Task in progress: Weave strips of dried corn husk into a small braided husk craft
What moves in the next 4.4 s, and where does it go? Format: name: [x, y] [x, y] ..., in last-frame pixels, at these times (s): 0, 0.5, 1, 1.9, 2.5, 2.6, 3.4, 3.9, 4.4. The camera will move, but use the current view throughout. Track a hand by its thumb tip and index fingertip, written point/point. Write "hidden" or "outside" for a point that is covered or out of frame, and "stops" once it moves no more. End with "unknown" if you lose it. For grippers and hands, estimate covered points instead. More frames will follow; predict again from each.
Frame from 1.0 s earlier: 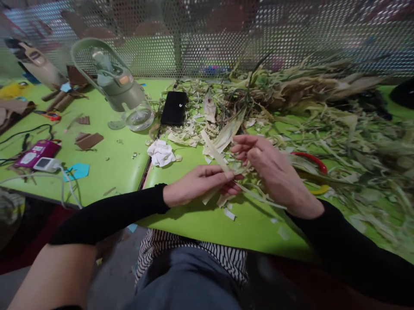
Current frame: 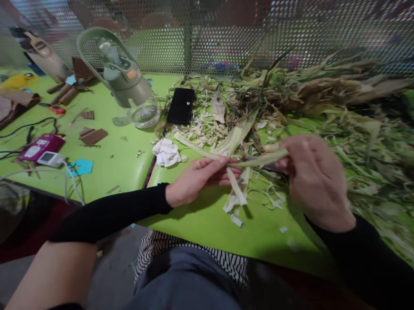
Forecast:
pale corn husk strips braid: [230, 164] [227, 161] [224, 159] [229, 170] [234, 177] [233, 173] [235, 169] [232, 171] [234, 174]
left hand: [233, 159]/[241, 167] [233, 160]/[233, 160] [232, 158]/[231, 156] [234, 174]/[227, 174] [232, 183]/[231, 182] [233, 178]/[233, 176] [233, 168]/[229, 165] [240, 173]/[228, 175] [247, 173]/[231, 180]
right hand: [270, 146]/[264, 157] [225, 183]/[237, 202] [230, 178]/[239, 194] [233, 168]/[237, 174] [235, 165]/[239, 182] [238, 161]/[237, 173] [219, 178]/[224, 182] [230, 176]/[238, 191] [233, 183]/[236, 201]

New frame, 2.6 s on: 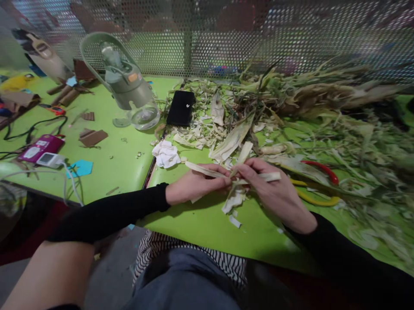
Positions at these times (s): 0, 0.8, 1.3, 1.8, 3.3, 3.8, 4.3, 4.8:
pale corn husk strips braid: [232, 175] [234, 171] [231, 173] [232, 175] [232, 176] [233, 172] [232, 172] [228, 167]
left hand: [232, 180]/[232, 178] [231, 170]/[228, 167] [239, 175]/[227, 177] [246, 175]/[230, 182] [236, 180]/[221, 189] [236, 177]/[234, 184] [227, 169]/[233, 177] [228, 170]/[230, 163]
right hand: [237, 163]/[236, 175] [218, 180]/[223, 184] [229, 178]/[236, 193] [232, 185]/[234, 203] [232, 170]/[231, 172] [235, 171]/[229, 165] [237, 171]/[235, 170] [235, 170]/[238, 173]

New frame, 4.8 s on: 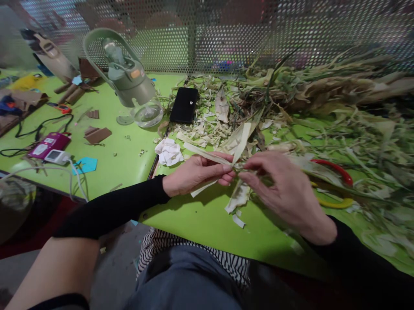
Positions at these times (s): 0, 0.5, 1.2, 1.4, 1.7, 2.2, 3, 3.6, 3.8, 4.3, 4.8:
pale corn husk strips braid: [233, 166] [230, 171] [230, 167] [228, 172] [235, 177] [241, 181] [238, 202] [228, 164] [230, 164] [235, 174] [227, 167]
left hand: [232, 169]/[235, 162] [241, 175]/[231, 174] [235, 168]/[228, 166] [243, 176]/[228, 177] [245, 184]/[233, 185] [242, 188]/[245, 183] [254, 210]/[251, 213] [233, 160]/[241, 161] [234, 163]/[243, 161] [241, 181]/[236, 176] [230, 166]/[224, 168]
right hand: [240, 168]/[243, 172] [237, 175]/[245, 194] [236, 167]/[248, 184] [232, 176]/[252, 196] [235, 168]/[239, 179] [250, 160]/[245, 144] [227, 178]/[230, 188] [238, 183]/[224, 185] [240, 188]/[227, 188] [239, 171]/[238, 170] [235, 176]/[232, 175]

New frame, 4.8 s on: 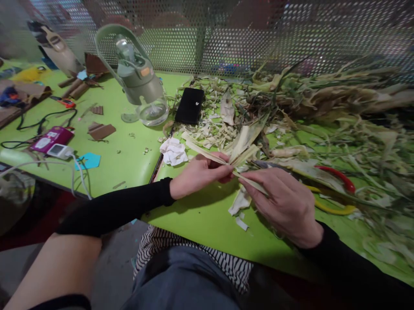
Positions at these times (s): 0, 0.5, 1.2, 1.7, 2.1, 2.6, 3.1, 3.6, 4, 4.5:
pale corn husk strips braid: [233, 170] [238, 176] [232, 175] [243, 182] [236, 184] [236, 187] [239, 185] [241, 186] [242, 185] [241, 178]
left hand: [236, 168]/[229, 170] [248, 183]/[242, 187] [245, 182]/[238, 192] [244, 189]/[241, 201] [249, 188]/[242, 198] [236, 182]/[240, 190] [243, 183]/[240, 191] [240, 187]/[244, 191] [240, 185]/[244, 184] [240, 175]/[246, 176]
right hand: [241, 179]/[238, 178] [241, 171]/[248, 175] [241, 178]/[232, 177] [243, 178]/[231, 180] [244, 180]/[238, 181] [245, 190]/[238, 189] [247, 184]/[246, 188] [248, 184]/[245, 189] [249, 183]/[249, 190] [249, 181]/[242, 179]

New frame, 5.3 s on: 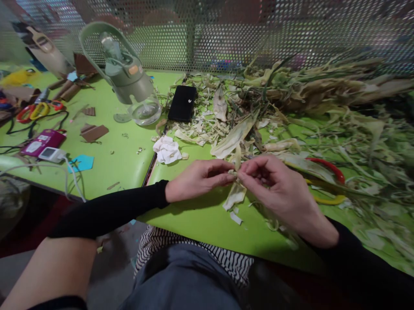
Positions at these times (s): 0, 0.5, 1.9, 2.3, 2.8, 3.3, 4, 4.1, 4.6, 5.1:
pale corn husk strips braid: [235, 173] [238, 165] [237, 168] [233, 169] [234, 169] [232, 167] [231, 164] [230, 163] [232, 167] [231, 170]
left hand: [237, 179]/[238, 174] [235, 170]/[238, 168] [238, 177]/[234, 172] [238, 170]/[240, 167] [232, 170]/[239, 165] [234, 177]/[234, 165] [239, 165]/[229, 159] [238, 166]/[229, 159] [234, 165]/[232, 161] [230, 158]/[232, 173]
right hand: [239, 173]/[244, 174] [245, 166]/[242, 164] [244, 166]/[241, 165] [235, 175]/[227, 171] [242, 166]/[241, 169] [237, 168]/[244, 181] [225, 171]/[233, 178] [227, 170]/[233, 178] [230, 184]/[244, 189] [248, 176]/[266, 195]

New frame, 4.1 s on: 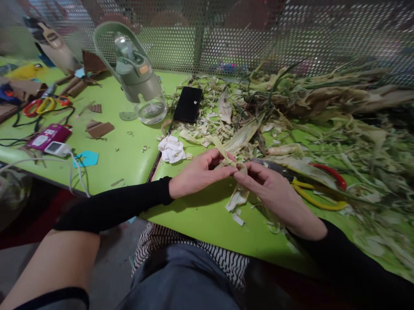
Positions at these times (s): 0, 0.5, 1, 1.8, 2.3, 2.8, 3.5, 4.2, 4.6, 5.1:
pale corn husk strips braid: [235, 165] [237, 168] [236, 172] [232, 169] [239, 168] [248, 162] [254, 189] [275, 218] [287, 191] [259, 167]
left hand: [244, 168]/[234, 161] [240, 167]/[237, 163] [236, 160]/[237, 175] [238, 170]/[234, 169] [239, 165]/[233, 167] [251, 163]/[246, 170] [248, 184]/[235, 195] [313, 249]/[267, 229] [283, 194]/[279, 199] [262, 164]/[255, 170]
right hand: [232, 172]/[237, 180] [235, 185]/[248, 191] [254, 178]/[270, 198] [230, 188]/[252, 209] [244, 159]/[236, 167] [251, 152]/[244, 163] [266, 195]/[261, 193] [274, 212]/[267, 206] [298, 199]/[295, 179] [277, 149]/[288, 146]

